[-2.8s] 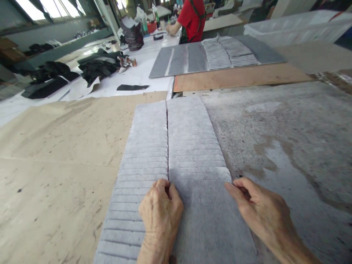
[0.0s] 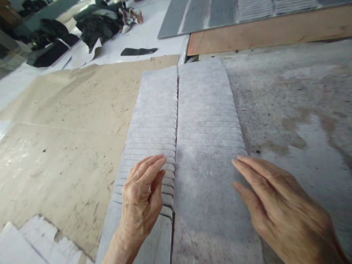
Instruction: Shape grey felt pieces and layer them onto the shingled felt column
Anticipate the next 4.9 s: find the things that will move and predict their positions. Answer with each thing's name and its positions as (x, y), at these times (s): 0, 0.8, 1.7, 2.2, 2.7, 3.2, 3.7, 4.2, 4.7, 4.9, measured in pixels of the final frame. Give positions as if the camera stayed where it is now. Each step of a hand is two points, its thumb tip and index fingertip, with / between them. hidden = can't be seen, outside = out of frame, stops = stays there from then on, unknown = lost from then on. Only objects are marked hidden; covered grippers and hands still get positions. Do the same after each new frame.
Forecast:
left hand: (161, 173)/(169, 160) (166, 207)/(170, 193) (204, 217)/(181, 180) unknown
right hand: (238, 184)/(234, 162) (195, 210)/(180, 194) (194, 191)/(184, 168) unknown

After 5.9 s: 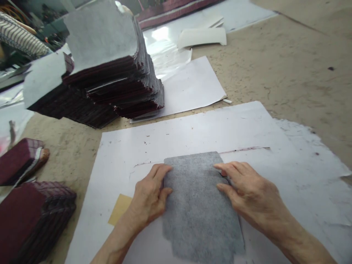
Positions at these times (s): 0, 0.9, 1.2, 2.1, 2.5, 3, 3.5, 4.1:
left hand: (165, 187)/(171, 169) (167, 181)/(163, 191) (167, 182)/(162, 192) (166, 183)/(163, 173) (166, 183)/(168, 167) (167, 182)/(166, 171) (168, 179)/(161, 187) (169, 179)/(158, 188)
right hand: (225, 179)/(217, 169) (223, 178)/(224, 186) (222, 179)/(225, 185) (225, 176)/(219, 162) (223, 175)/(218, 166) (223, 177)/(222, 181) stops

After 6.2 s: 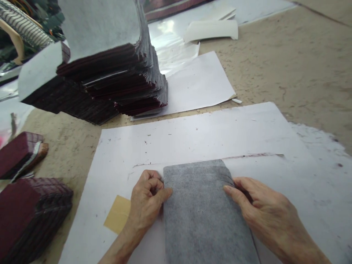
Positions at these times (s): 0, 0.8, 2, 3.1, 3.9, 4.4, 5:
left hand: (170, 188)/(162, 196) (170, 196)/(162, 212) (168, 197)/(163, 213) (168, 199)/(159, 192) unknown

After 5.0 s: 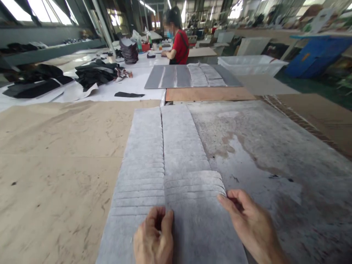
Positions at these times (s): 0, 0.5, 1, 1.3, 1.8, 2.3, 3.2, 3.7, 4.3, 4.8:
bunch of grey felt pieces: (201, 220) (198, 207) (197, 206) (195, 207) (197, 205) (197, 208) (197, 207) (197, 215) stops
left hand: (168, 207)/(169, 219) (167, 196)/(169, 202) (165, 196)/(166, 201) (167, 195)/(166, 200) (166, 195)/(166, 200) (167, 197)/(167, 202) (167, 197)/(164, 196) (160, 232)/(158, 214) (166, 234)/(163, 214) (168, 233)/(164, 213)
right hand: (220, 194)/(225, 200) (213, 178)/(218, 186) (212, 178)/(216, 185) (214, 180)/(217, 186) (214, 180)/(218, 183) (213, 181)/(217, 183) (209, 185)/(210, 177) (187, 213)/(177, 198) (189, 212)/(178, 199) (184, 211)/(169, 199)

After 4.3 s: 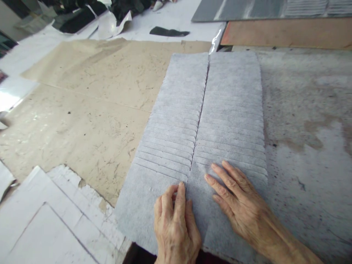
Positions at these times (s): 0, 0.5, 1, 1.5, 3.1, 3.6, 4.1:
bunch of grey felt pieces: (227, 204) (227, 204) (227, 204) (231, 204) (230, 198) stops
left hand: (184, 202)/(185, 185) (186, 202)/(186, 184) (187, 201)/(189, 181) (212, 199)/(210, 178) (209, 198)/(210, 178) (214, 196)/(211, 176) (215, 195)/(209, 176)
right hand: (215, 195)/(206, 177) (210, 192)/(195, 173) (220, 192)/(218, 173) (243, 189)/(255, 189) (264, 185)/(263, 169) (260, 186)/(279, 209) (259, 188)/(268, 199)

